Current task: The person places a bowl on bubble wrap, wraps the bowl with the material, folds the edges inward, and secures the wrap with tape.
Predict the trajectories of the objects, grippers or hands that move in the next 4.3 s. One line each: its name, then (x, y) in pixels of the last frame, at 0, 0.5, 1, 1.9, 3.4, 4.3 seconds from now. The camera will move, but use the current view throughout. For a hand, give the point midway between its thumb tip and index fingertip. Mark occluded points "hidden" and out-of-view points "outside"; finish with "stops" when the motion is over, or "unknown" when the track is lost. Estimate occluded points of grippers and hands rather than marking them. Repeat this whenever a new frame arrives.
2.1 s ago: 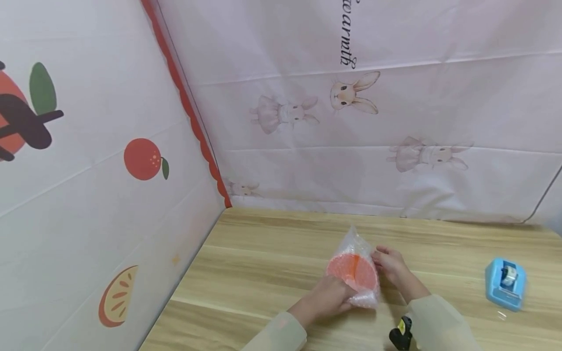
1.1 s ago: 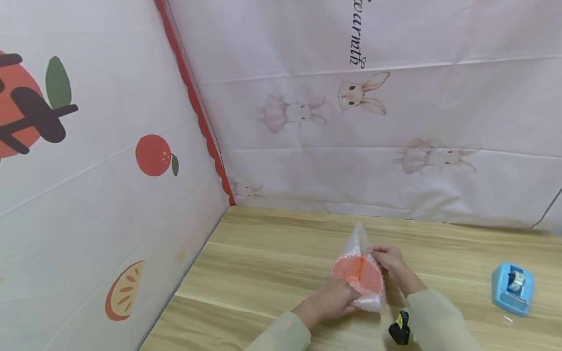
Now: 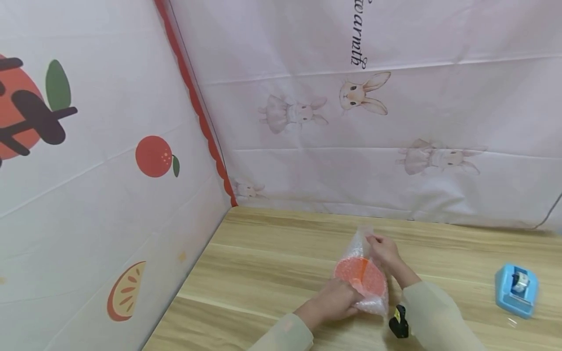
clear bubble wrap sheet: (363, 272) (363, 272) (362, 277) (359, 280) stops
right hand: (363, 235) (361, 232) (354, 253) (349, 283) (357, 288) (363, 276)

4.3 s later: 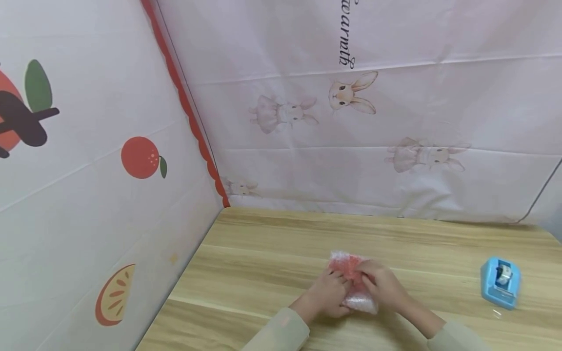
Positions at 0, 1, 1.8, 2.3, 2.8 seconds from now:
strip of clear tape: (497, 311) (497, 311) (497, 311) (497, 311) (505, 302)
right hand: (353, 273) (417, 274) (484, 290) unknown

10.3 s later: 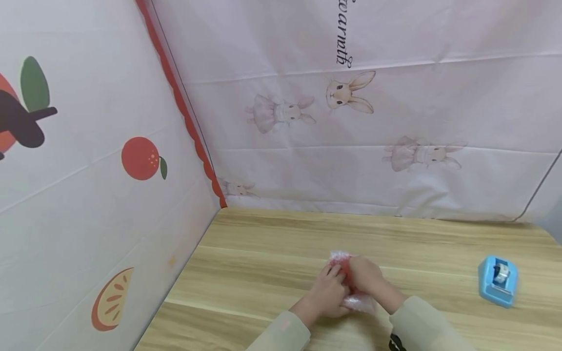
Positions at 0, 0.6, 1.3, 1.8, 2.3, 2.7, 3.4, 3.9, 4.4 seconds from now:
right hand: (349, 276) (348, 276) (350, 275) (356, 274) (365, 274) (368, 276) (383, 268) (401, 278) unknown

